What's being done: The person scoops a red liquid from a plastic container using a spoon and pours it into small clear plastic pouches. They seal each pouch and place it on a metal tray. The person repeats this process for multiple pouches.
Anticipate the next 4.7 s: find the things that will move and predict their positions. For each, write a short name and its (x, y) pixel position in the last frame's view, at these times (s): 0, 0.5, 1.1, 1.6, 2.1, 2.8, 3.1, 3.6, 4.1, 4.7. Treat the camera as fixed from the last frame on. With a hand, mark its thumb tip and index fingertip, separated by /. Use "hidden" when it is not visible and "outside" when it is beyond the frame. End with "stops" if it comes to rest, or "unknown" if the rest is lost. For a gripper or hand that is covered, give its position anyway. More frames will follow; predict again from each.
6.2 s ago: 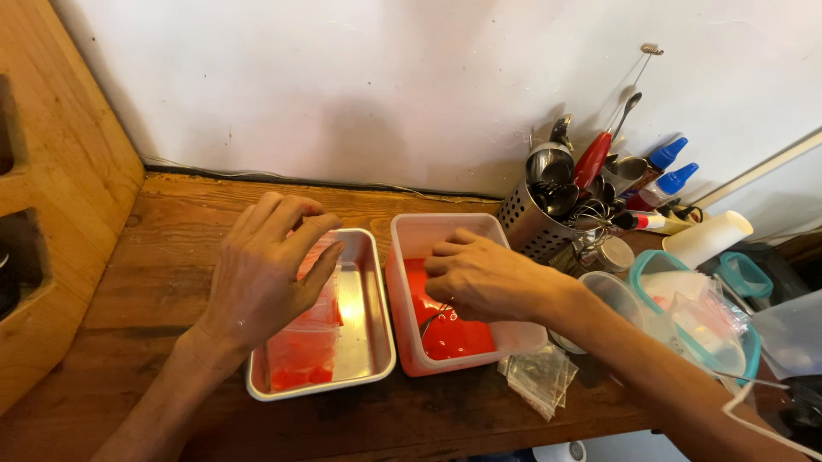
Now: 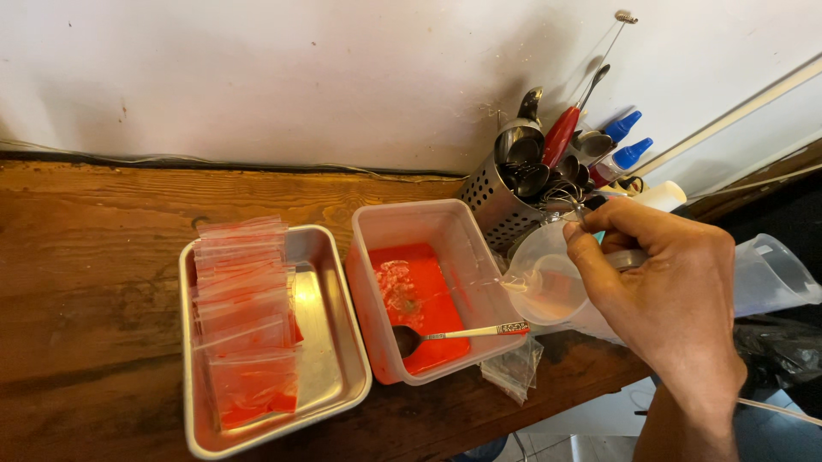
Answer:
clear plastic container of red liquid: (434, 290) (434, 290) (434, 290) (434, 290) (435, 287) (427, 290) (431, 294) (442, 315) (436, 319) (437, 323)
metal spoon with patterned handle: (456, 334) (456, 334) (456, 334) (456, 334) (456, 334) (445, 331) (455, 280) (471, 348) (489, 374) (464, 332)
clear measuring jug with stirring spoon: (555, 273) (578, 285) (678, 329) (620, 320) stops
right hand: (573, 227)/(578, 240) (606, 225)/(615, 248) (760, 308)/(747, 308) (690, 316)/(669, 314) (603, 385)/(677, 373) (481, 327)/(504, 316) (490, 287)/(499, 285) (514, 363)/(495, 350) (532, 380)/(514, 377) (513, 353)/(494, 341)

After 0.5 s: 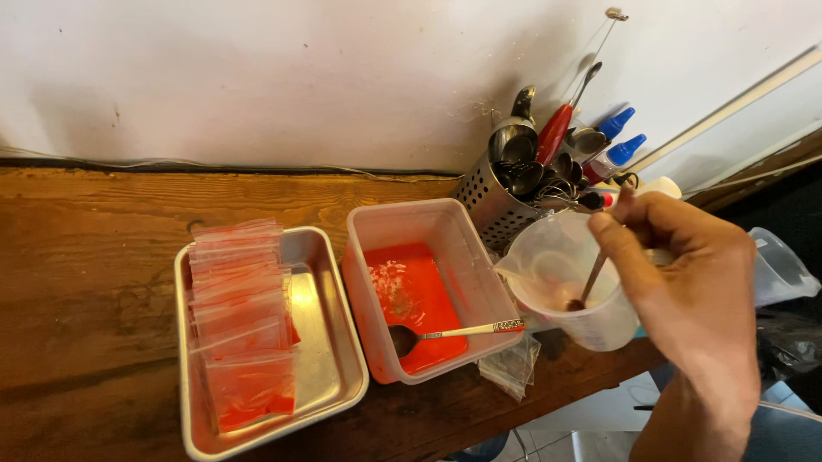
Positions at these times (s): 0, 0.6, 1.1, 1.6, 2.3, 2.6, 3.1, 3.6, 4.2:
clear plastic container of red liquid: (430, 289) (430, 289) (430, 289) (430, 284) (421, 287) (425, 291) (436, 311) (430, 315) (431, 319)
metal spoon with patterned handle: (452, 332) (452, 332) (452, 332) (452, 332) (440, 327) (450, 276) (465, 343) (484, 369) (458, 327)
clear measuring jug with stirring spoon: (572, 278) (673, 322) (616, 314) stops
right hand: (598, 218)/(607, 241) (754, 299)/(740, 300) (685, 308)/(664, 307) (599, 378)/(672, 365) (477, 323)/(499, 311) (484, 283)/(493, 281) (508, 357)/(490, 345) (527, 374)/(509, 372) (507, 348)/(488, 336)

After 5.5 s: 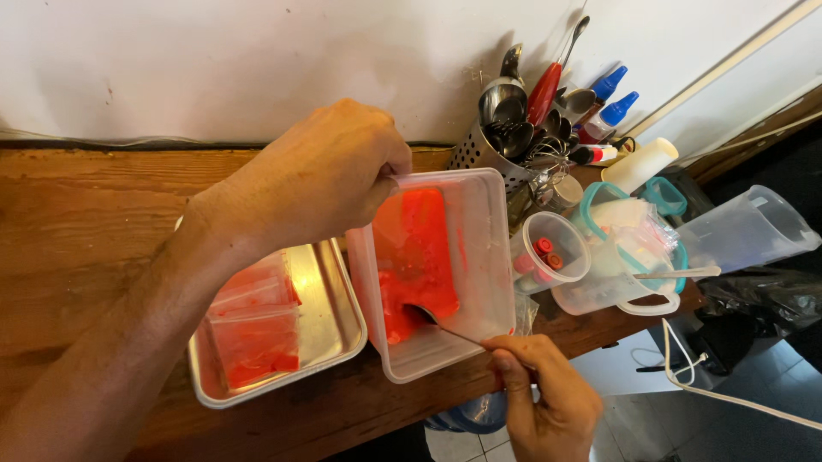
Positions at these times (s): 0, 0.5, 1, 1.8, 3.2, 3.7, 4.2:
metal spoon with patterned handle: (460, 336) (474, 250) (475, 336) (477, 318) (448, 344) (478, 257) (485, 328)
right hand: (503, 350)/(487, 345) (518, 282)/(492, 273) (513, 355)/(496, 346) (533, 332)/(512, 326) (494, 350)/(475, 349) (521, 279)/(507, 270) (525, 336)/(507, 334)

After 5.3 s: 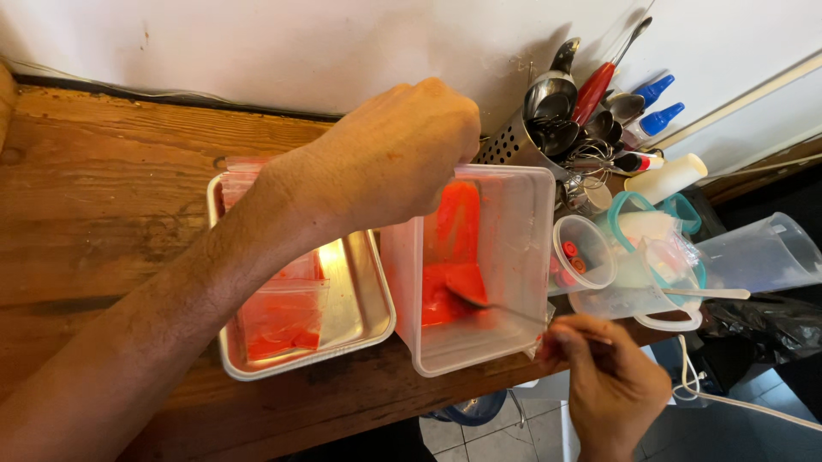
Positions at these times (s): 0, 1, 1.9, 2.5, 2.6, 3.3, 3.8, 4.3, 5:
metal spoon with patterned handle: (516, 313) (527, 284) (527, 280) (505, 322) (519, 316) (502, 287) (507, 270) (516, 318) (527, 271)
right hand: (561, 320)/(556, 331) (566, 288)/(557, 286) (574, 286)/(567, 289) (545, 323)/(534, 326) (556, 316)/(548, 321) (536, 305)/(525, 302) (533, 295)/(525, 285) (555, 326)/(541, 324) (560, 296)/(554, 289)

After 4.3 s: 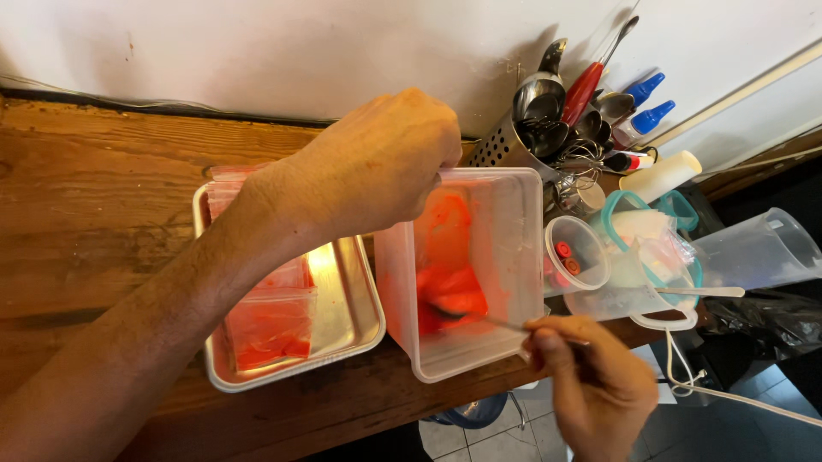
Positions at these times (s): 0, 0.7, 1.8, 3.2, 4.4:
clear plastic container of red liquid: (466, 272) (467, 274) (459, 261) (438, 242) (448, 243)
metal spoon with patterned handle: (498, 323) (508, 275) (500, 282) (446, 187) (429, 205)
left hand: (393, 172)/(393, 178) (401, 176)/(397, 175) (378, 165)/(386, 175) (384, 181)/(384, 165) (545, 397)/(579, 335)
right hand: (545, 329)/(531, 328) (548, 299)/(542, 292) (549, 297)/(540, 291) (471, 155)/(482, 133) (533, 326)/(530, 328)

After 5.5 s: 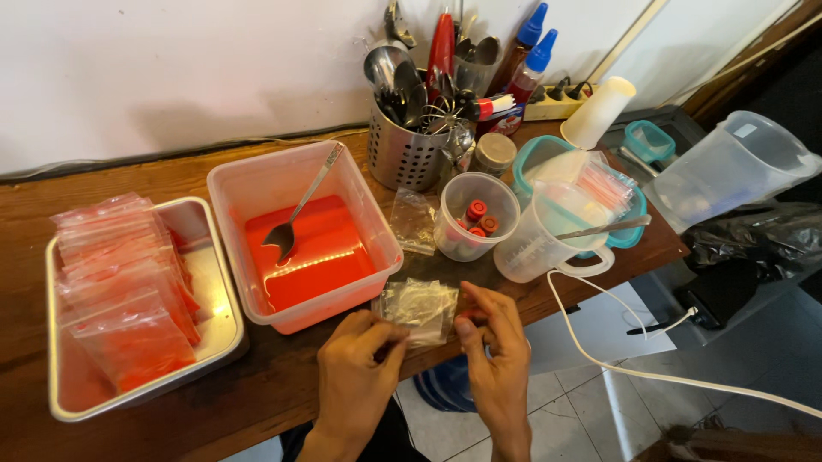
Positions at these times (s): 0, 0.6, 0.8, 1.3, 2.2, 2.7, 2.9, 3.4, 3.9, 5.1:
stack of empty clear pouches: (419, 311) (432, 295) (436, 300) stops
small clear plastic pouch: hidden (380, 322) (392, 324) (386, 365) (413, 361) (400, 423) (381, 416) (365, 406) (343, 434) (327, 452)
left hand: (405, 336)/(405, 338) (374, 328)/(380, 312) (386, 332)/(384, 325) (392, 338)/(384, 358) (412, 381)/(415, 366) (411, 440)/(419, 368) (410, 447)/(397, 351) (401, 424)/(381, 357) outside/(365, 393) outside/(360, 424)
right hand: (462, 318)/(461, 286) (464, 307)/(455, 295) (466, 309)/(468, 280) (404, 349)/(402, 315) (412, 374)/(415, 347) (429, 405)/(412, 429) (404, 397)/(389, 398) (377, 409)/(374, 404) outside/(371, 452) outside

